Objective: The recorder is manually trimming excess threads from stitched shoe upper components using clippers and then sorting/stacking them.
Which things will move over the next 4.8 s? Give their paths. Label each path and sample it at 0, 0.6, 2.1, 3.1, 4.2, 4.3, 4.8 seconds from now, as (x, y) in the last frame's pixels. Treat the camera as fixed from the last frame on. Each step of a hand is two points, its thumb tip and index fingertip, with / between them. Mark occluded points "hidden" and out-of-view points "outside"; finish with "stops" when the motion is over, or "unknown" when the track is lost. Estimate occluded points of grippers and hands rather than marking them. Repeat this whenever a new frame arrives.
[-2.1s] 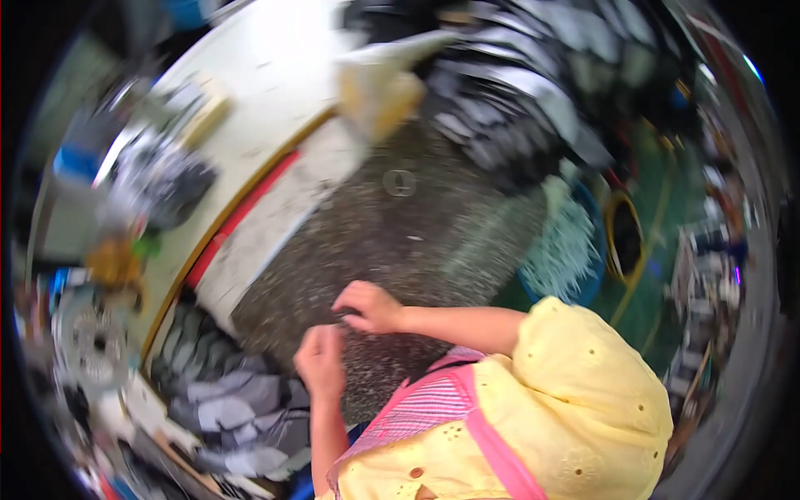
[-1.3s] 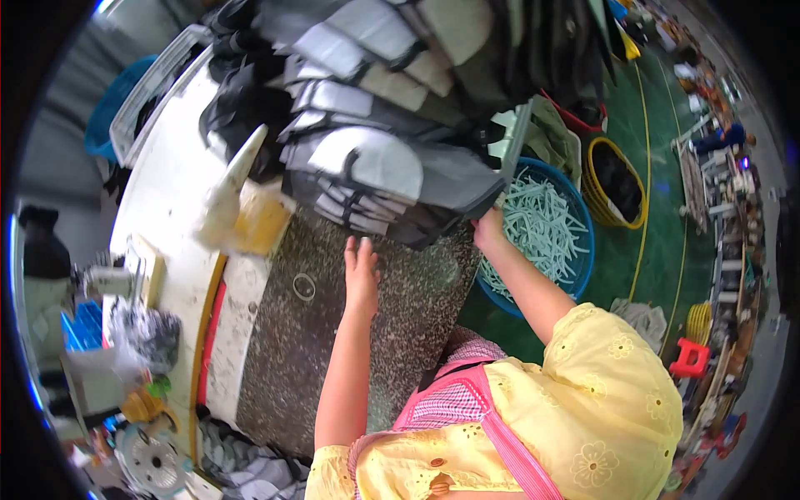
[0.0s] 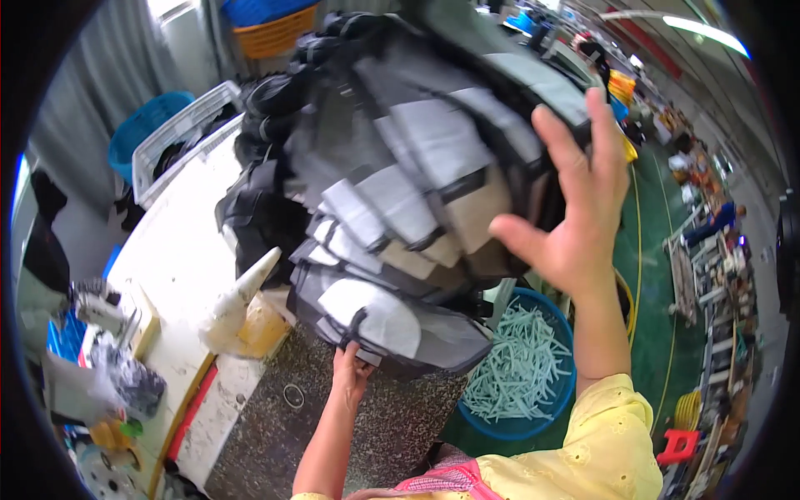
tall stack of black and grey shoe uppers: (412, 212) (373, 210) (443, 192) (427, 188) (335, 324) stops
metal thread clippers: hidden hidden hidden hidden (317, 439) (324, 462) hidden
left hand: (353, 338)/(355, 333) (399, 312)/(378, 290) (369, 329)/(368, 320) (369, 341)/(368, 324) (316, 451)/(312, 447) (323, 474)/(317, 470) outside
right hand: (500, 217)/(550, 118) (546, 48)/(533, 4) (525, 104)/(523, 51) (458, 76)/(459, 32) unknown

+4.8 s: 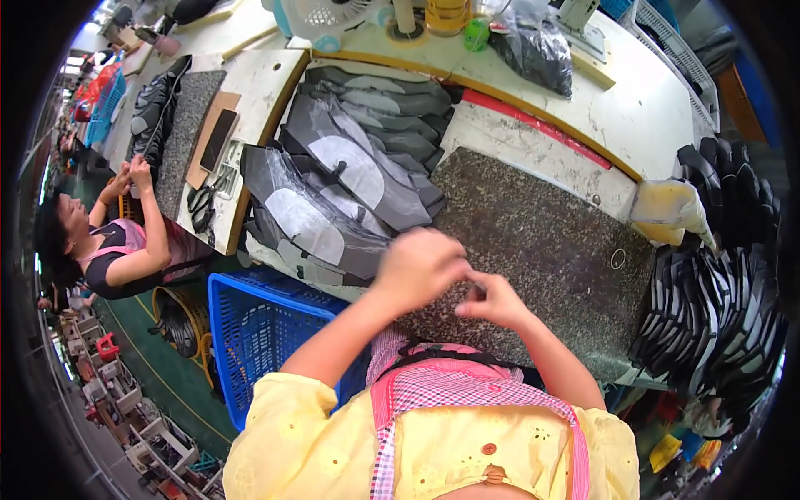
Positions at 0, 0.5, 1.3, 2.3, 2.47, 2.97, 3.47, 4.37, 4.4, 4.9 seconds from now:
metal thread clippers: hidden hidden (403, 115) (453, 185) (421, 152) hidden hidden (510, 131) (511, 138) (553, 231)
fanned pile of grey shoe uppers: (338, 194) (365, 187) (366, 190) (353, 204) (348, 206) (356, 204) (480, 244) stops
thin white string: hidden hidden hidden hidden hidden hidden hidden (456, 95) (463, 94) (523, 215)
left hand: (447, 269)/(444, 258) (294, 159)/(279, 139) (321, 99)/(302, 86) (255, 244)/(250, 239) (266, 235)/(274, 230) (296, 246)/(318, 233) (442, 331)/(452, 328) (494, 165)/(493, 153) (500, 166)/(498, 155) (539, 141)/(550, 156)
right hand: (464, 307)/(458, 276) (402, 170)/(412, 150) (376, 143)/(378, 132) (434, 194)/(453, 175) (408, 156)/(435, 136) (404, 157)/(399, 147) (515, 162)/(510, 140) (505, 139)/(516, 133) (508, 143)/(519, 137) (570, 254)/(569, 229)

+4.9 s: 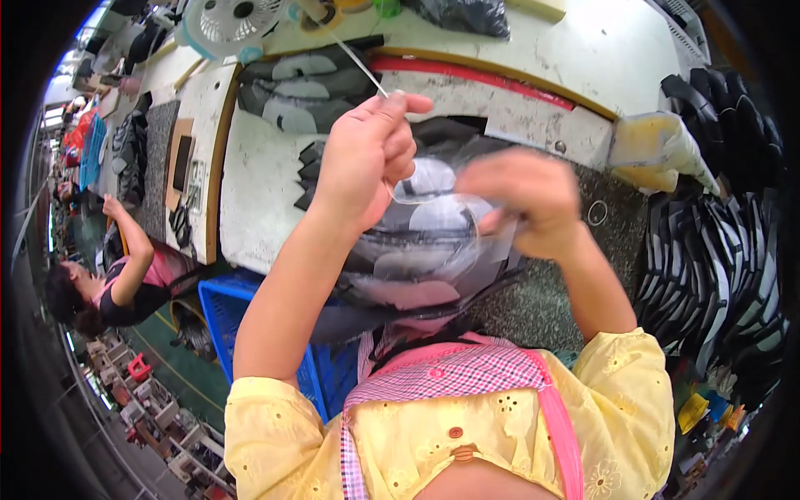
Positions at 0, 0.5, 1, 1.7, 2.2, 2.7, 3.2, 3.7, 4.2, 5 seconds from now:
metal thread clippers: (483, 193) (529, 408) (488, 293) (493, 281) (486, 258) (489, 263) (470, 244) (519, 234) (512, 233) (524, 209)
thin white string: (394, 187) (473, 308) (409, 274) (407, 266) (410, 254) (460, 257) (505, 182) (503, 204) (504, 198) (511, 176)
grey shoe upper with pale patch: hidden (404, 283) (404, 283) (404, 283) (399, 272) (422, 282) (433, 280) (445, 268) (453, 267) (451, 259)
left hand: (407, 98)/(432, 110) (394, 396)/(402, 396) (333, 274)/(325, 283) (340, 254)/(334, 260) (319, 231)/(306, 239) (427, 307)/(427, 271) (446, 297)/(440, 260) (447, 276)/(441, 254) (455, 270)/(451, 239) (464, 262)/(462, 232)
right hand: (462, 222)/(455, 192) (494, 403)/(498, 402) (465, 292)/(468, 292) (467, 286)/(476, 285) (463, 271)/(476, 271) (474, 263)/(479, 259) (475, 237)/(483, 232) (518, 234)/(528, 217) (509, 246)/(520, 224) (517, 224)/(518, 209)

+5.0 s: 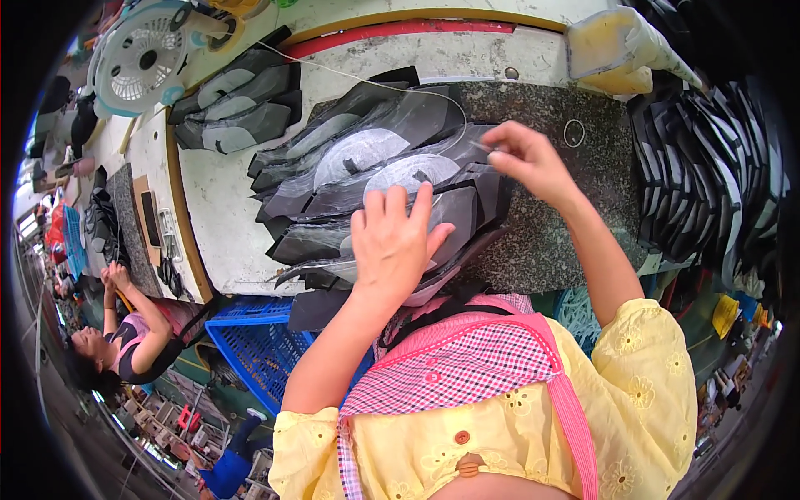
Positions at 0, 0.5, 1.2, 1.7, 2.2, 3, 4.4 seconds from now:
metal thread clippers: (490, 149) (498, 187) (480, 107) (456, 314) (518, 197) (512, 183) (475, 191)
thin white string: (462, 119) (462, 119) (411, 92) (323, 253) (386, 220) (409, 207) (492, 149)
grey shoe upper with pale patch: (425, 225) (423, 236) (244, 256) (243, 216) stops
grey shoe upper with pale patch: hidden hidden (338, 263) (338, 263) (338, 263) (338, 263) (418, 236)
left hand: (438, 225)/(424, 194) (439, 213)/(429, 197) (200, 224)/(194, 221) (389, 289)/(414, 291) (306, 231)/(313, 244) (322, 209)/(314, 202) (476, 167)/(463, 162)
right hand: (486, 168)/(483, 151) (479, 215)/(487, 203) (467, 120)/(482, 126) (404, 299)/(376, 286) (490, 209)/(492, 208) (485, 192)/(488, 192) (475, 198)/(481, 187)

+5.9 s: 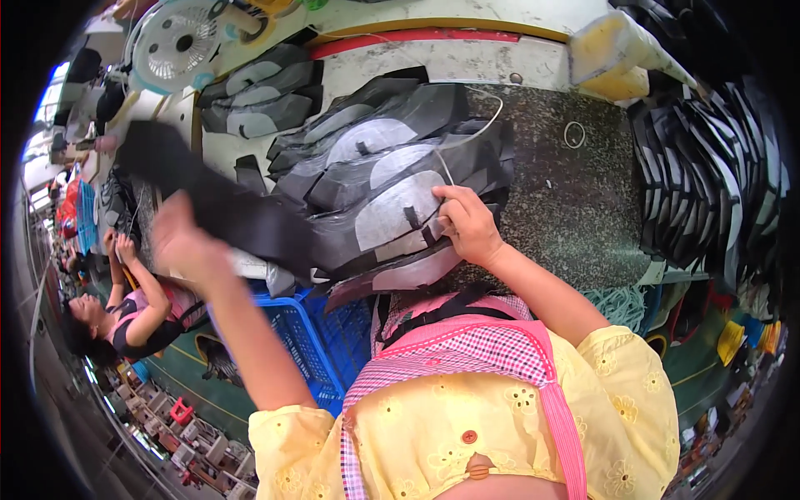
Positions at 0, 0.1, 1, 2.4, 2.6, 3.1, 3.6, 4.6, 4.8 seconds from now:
metal thread clippers: (440, 226) (446, 230) (519, 282) (511, 243) (485, 230) hidden hidden (465, 216) (486, 212)
thin white string: (481, 127) (450, 126) (496, 266) (495, 204) (502, 201) (490, 225) (513, 261) (507, 187) (513, 190)
grey shoe upper with pale patch: (219, 206) (162, 288) (272, 253) stops
grey shoe upper with pale patch: (398, 215) (398, 215) (442, 310) (436, 246) (378, 240) (258, 389) (477, 313) (420, 265) (434, 274)
left hand: (185, 203)/(181, 197) (106, 308)/(106, 307) (366, 355)/(361, 345) (458, 218)/(450, 193) (372, 229)/(346, 215) (298, 430)/(271, 430) (460, 332)/(453, 312) (369, 273)/(348, 263) (403, 306)/(382, 277)
right hand: (444, 222)/(447, 215) (441, 223)/(444, 218) (511, 252)/(506, 252) (494, 233)/(489, 231) (471, 225)/(474, 223) (461, 252)/(468, 249) (516, 280)/(517, 288) (467, 210)/(472, 211) (484, 205)/(487, 208)

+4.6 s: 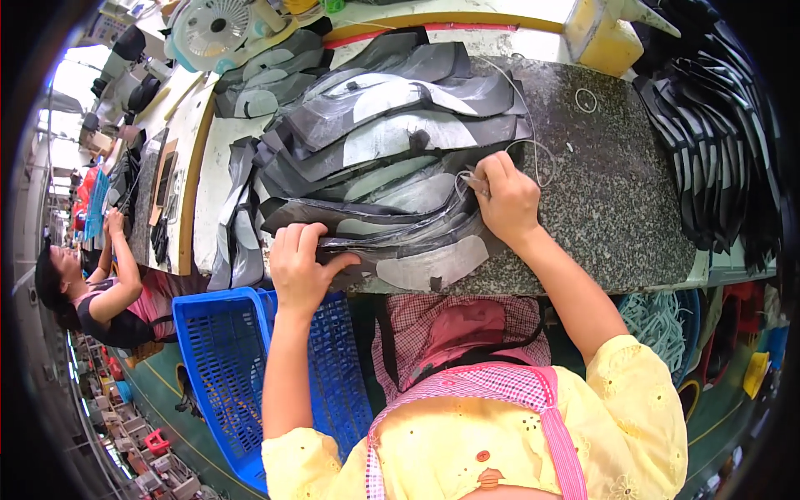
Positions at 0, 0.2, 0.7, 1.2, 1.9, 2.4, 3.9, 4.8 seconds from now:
metal thread clippers: (476, 184) (502, 173) (587, 260) (487, 167) (491, 334) (453, 249) (510, 193) (511, 194)
thin white string: (525, 142) (531, 139) (534, 244) (468, 166) (528, 250) (392, 239) (474, 204) (477, 168)
grey shoe upper with pale patch: (419, 260) (436, 263) (473, 312) (419, 250) (413, 248) stops
left hand: (349, 255)/(323, 230) (387, 292)/(359, 234) (398, 299)/(390, 227) (341, 223)/(328, 210) (480, 329)/(482, 282) (342, 245)/(342, 251) (451, 241)/(457, 209) (448, 240)/(452, 205)
right hand: (479, 179)/(485, 175) (499, 167)/(503, 163) (552, 240)/(567, 244) (475, 165)/(485, 161) (488, 308)/(493, 308) (451, 246)/(446, 239) (491, 203)/(508, 193) (504, 207)/(518, 183)

